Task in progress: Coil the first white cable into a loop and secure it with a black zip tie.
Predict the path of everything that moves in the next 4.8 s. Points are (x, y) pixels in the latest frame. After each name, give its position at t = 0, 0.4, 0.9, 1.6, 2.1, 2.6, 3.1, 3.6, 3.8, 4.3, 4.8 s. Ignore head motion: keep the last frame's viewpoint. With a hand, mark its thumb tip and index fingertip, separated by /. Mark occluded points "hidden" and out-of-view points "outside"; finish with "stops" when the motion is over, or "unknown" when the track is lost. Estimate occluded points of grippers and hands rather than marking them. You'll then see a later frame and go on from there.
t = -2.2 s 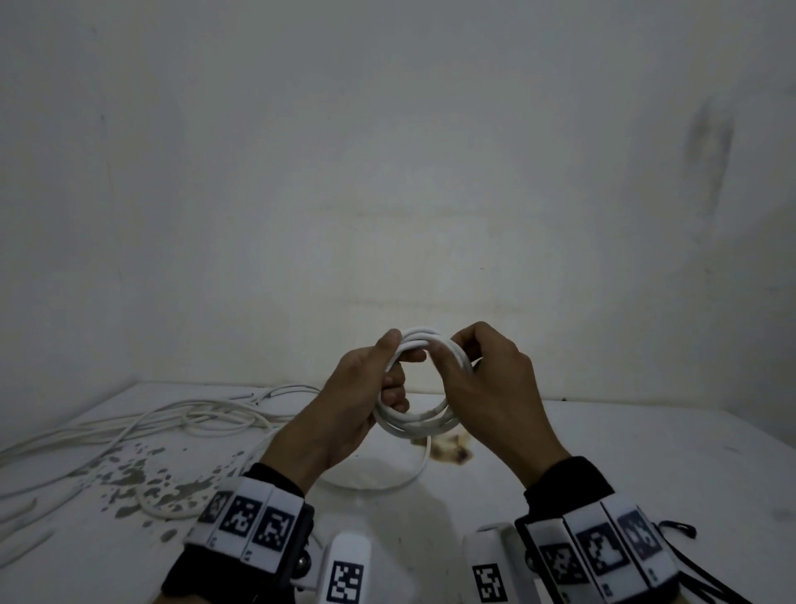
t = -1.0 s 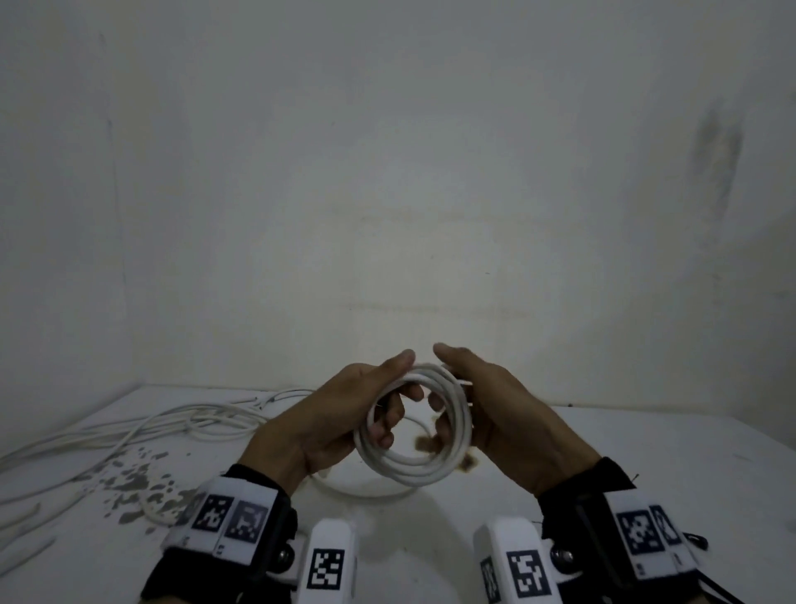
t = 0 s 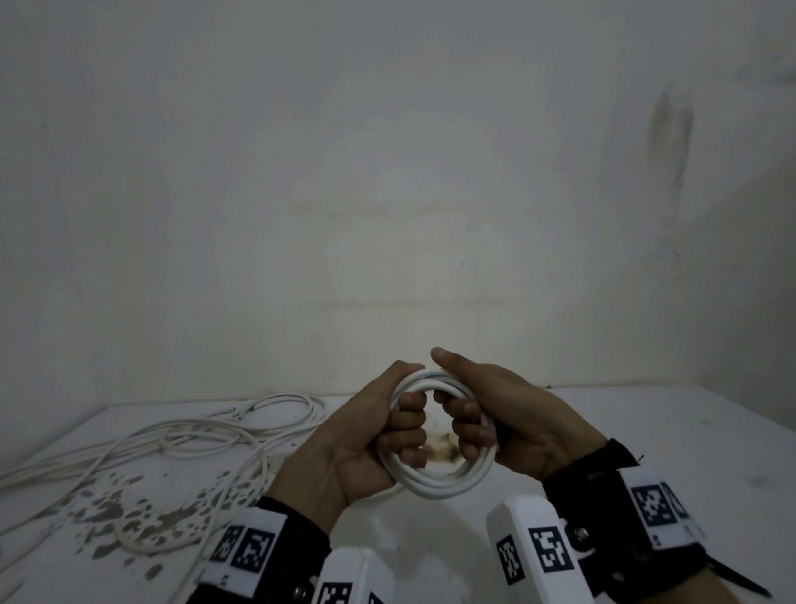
first white cable: (438, 435) (442, 439) (444, 440) (436, 397) (469, 389) (418, 393) (438, 437) (455, 453) (453, 462) (495, 448) (578, 451)
black zip tie: hidden hidden hidden hidden hidden hidden hidden hidden hidden (679, 526) (695, 544)
left hand: (428, 369)/(402, 404) (424, 371)/(425, 406) (424, 355)/(420, 412) (402, 342)/(410, 381) (433, 350)/(429, 397) (378, 346)/(377, 383) (415, 367)/(406, 414) (434, 381)/(451, 435) (430, 392)/(440, 443) (478, 388)/(479, 429) (556, 394)/(562, 431)
right hand: (430, 349)/(441, 396) (427, 363)/(425, 393) (431, 344)/(425, 383) (458, 340)/(473, 367) (487, 337)/(505, 357) (449, 332)/(450, 374) (447, 360)/(449, 413) (487, 350)/(467, 421) (474, 362)/(452, 435) (608, 416)/(630, 455) (658, 518)/(684, 514)

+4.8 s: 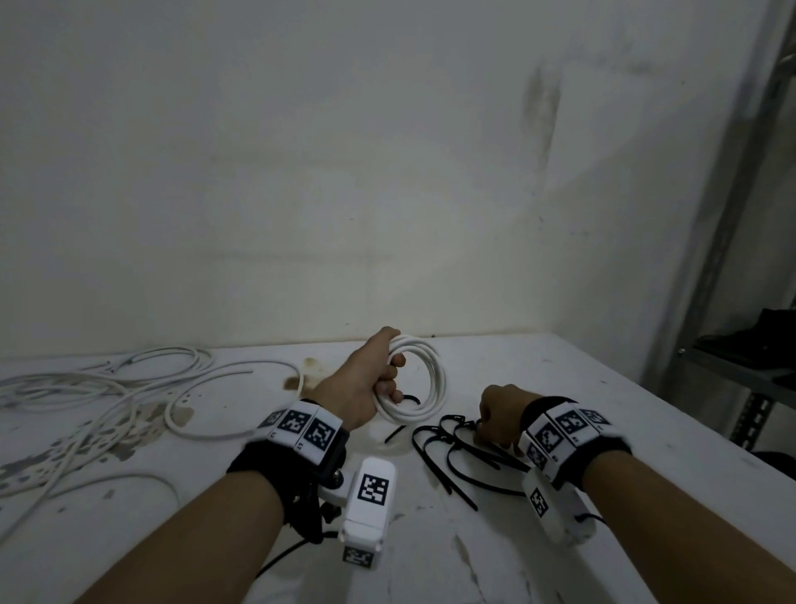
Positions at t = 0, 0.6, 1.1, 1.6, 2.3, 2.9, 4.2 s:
first white cable: (410, 380) (413, 385) (360, 377) (247, 365) (216, 375) (203, 379) (234, 375)
black zip tie: (495, 446) (454, 359) (361, 337) (214, 326) (228, 336) (224, 341) (223, 327)
left hand: (401, 335)/(397, 364) (401, 340)/(398, 369) (341, 333)/(332, 364) (233, 310)/(247, 318) (229, 326)/(240, 326) (229, 330)/(242, 328) (236, 320)/(254, 336)
right hand: (478, 431)/(495, 426) (447, 340)/(456, 348) (365, 361)/(369, 360) (233, 377)/(235, 360) (252, 306)/(251, 295) (243, 320)/(240, 317) (260, 284)/(272, 305)

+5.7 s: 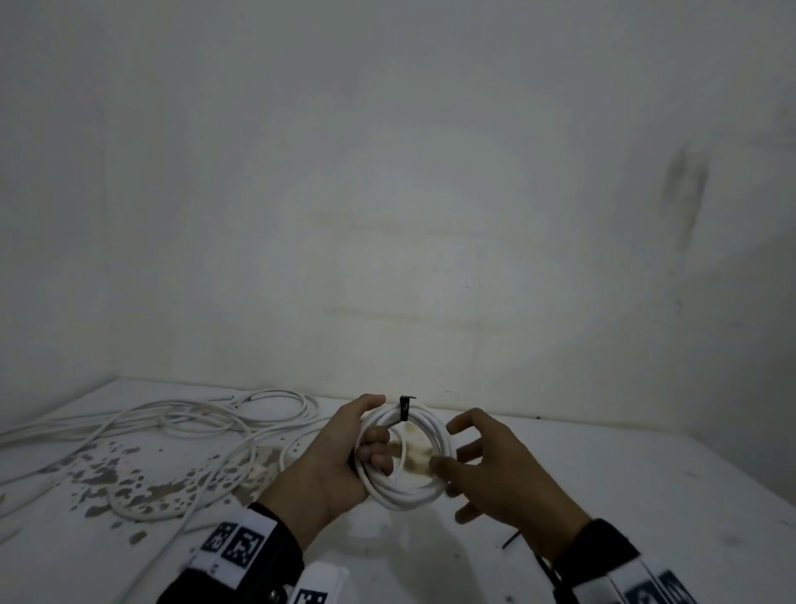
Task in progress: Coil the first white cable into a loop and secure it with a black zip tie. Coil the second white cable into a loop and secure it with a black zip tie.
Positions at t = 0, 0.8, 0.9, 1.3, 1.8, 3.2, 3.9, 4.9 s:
first white cable: (405, 456) (502, 414) (507, 419) (508, 415) hidden (493, 428) stops
black zip tie: (405, 407) (501, 391) stops
second white cable: (301, 446) (301, 446) (301, 446) (301, 446) (301, 446) (301, 446) (401, 336) (335, 387)
left hand: (390, 399)/(390, 423) (478, 422)/(484, 425) (482, 428)/(484, 435) (481, 416)/(481, 419) (391, 395)/(387, 399) (228, 496)/(241, 454) (284, 191)/(321, 206) (334, 258)/(359, 262)
right hand: (432, 463)/(446, 438) (525, 436)/(524, 433) (527, 435)/(528, 433) (528, 417)/(528, 424) (418, 406)/(421, 412) (295, 530)/(291, 530) (368, 361)/(364, 404) (295, 420)/(320, 447)

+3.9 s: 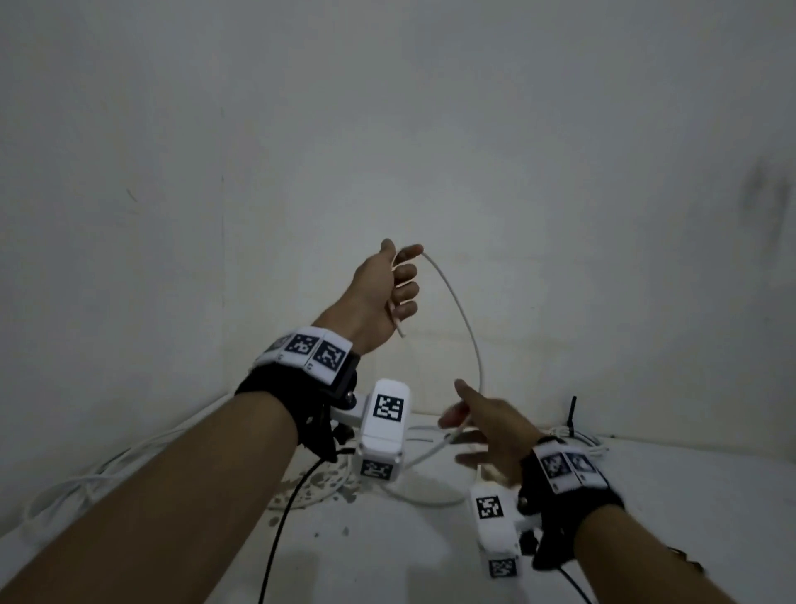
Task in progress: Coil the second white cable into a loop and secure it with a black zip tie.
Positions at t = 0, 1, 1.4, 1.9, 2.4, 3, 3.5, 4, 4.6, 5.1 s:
second white cable: (470, 355) (413, 402) (432, 364) (433, 361) (444, 411) (465, 409) (475, 390) (432, 419) (393, 389) (354, 380)
left hand: (386, 244)/(417, 254) (425, 294)/(445, 297) (421, 346)/(431, 360) (420, 346)/(390, 381) (421, 351)/(415, 395) (463, 372)/(437, 401) (473, 365)/(451, 389) (428, 383)/(403, 402) (375, 331)/(354, 361) (357, 321)/(342, 355)
right hand: (453, 381)/(453, 418) (410, 429)/(428, 452) (432, 321)/(466, 336) (472, 337)/(469, 344) (464, 410)/(478, 412) (495, 393)/(500, 401) (499, 370)/(523, 384) (472, 419)/(504, 434) (492, 358)/(511, 386) (433, 317)/(405, 376)

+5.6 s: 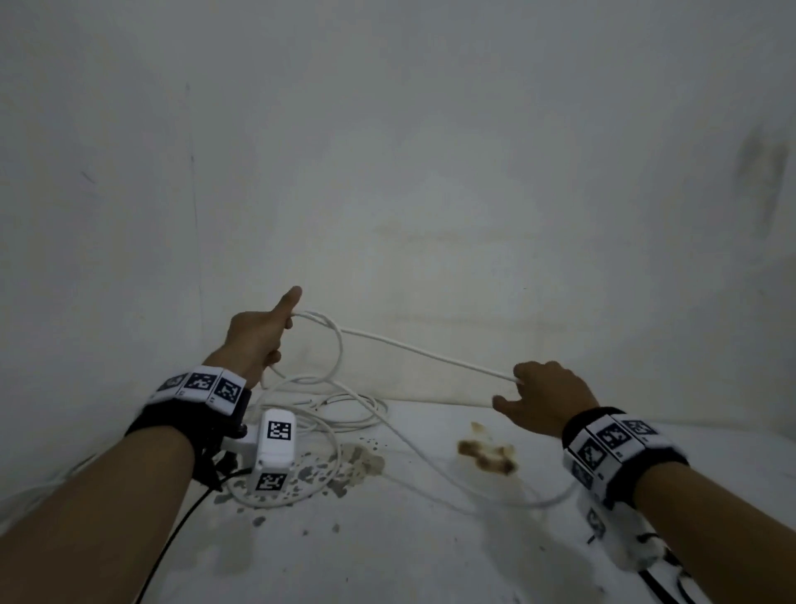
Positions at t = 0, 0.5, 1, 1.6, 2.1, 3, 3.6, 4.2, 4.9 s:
second white cable: (317, 352) (368, 371) (374, 390) (390, 383) (391, 384) (408, 369) (410, 375) (414, 389) (413, 397)
left hand: (305, 287)/(293, 326) (372, 318)/(372, 344) (386, 341)/(376, 365) (378, 325)/(370, 359) (385, 331)/(361, 365) (398, 321)/(405, 348) (394, 334)/(408, 345) (397, 345)/(417, 365) (415, 347)/(387, 370)
right hand: (493, 398)/(523, 392) (408, 356)/(392, 364) (411, 384)/(447, 389) (433, 370)/(494, 373) (435, 371)/(501, 369) (446, 345)/(437, 360) (439, 342)/(427, 341) (443, 352)/(421, 349) (440, 357)/(455, 376)

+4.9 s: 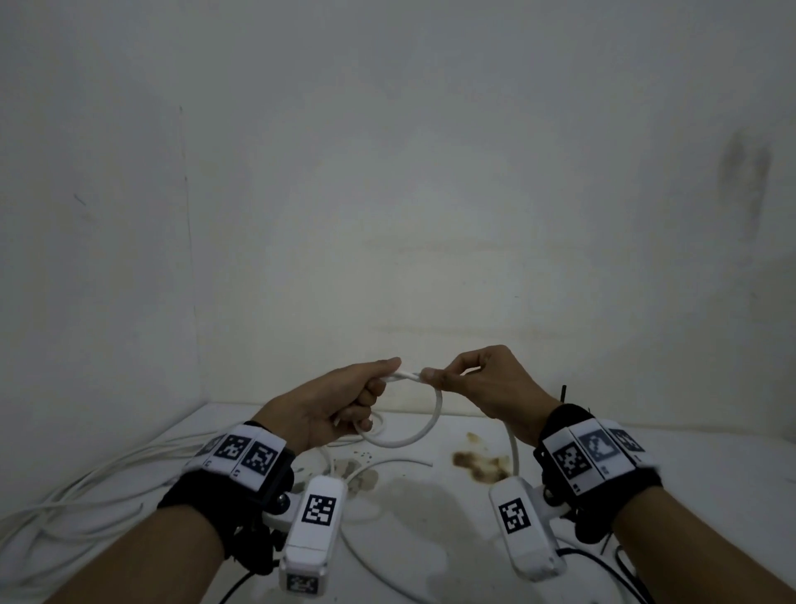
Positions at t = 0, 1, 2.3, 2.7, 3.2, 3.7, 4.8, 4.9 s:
second white cable: (399, 410) (390, 371) (440, 401) (458, 403) (445, 407) (449, 408) (379, 402) (379, 401)
left hand: (400, 359)/(373, 383) (372, 339)/(386, 343) (408, 345)/(407, 389) (422, 348)/(413, 392) (414, 352)/(411, 393) (417, 362)/(405, 394) (336, 365)/(342, 386) (331, 363)/(342, 384)
right hand: (425, 369)/(442, 388) (412, 417)/(420, 416) (472, 393)/(471, 394) (485, 371)/(470, 384) (466, 393)/(460, 411) (479, 418)/(479, 401) (526, 393)/(531, 382) (532, 398)/(523, 384)

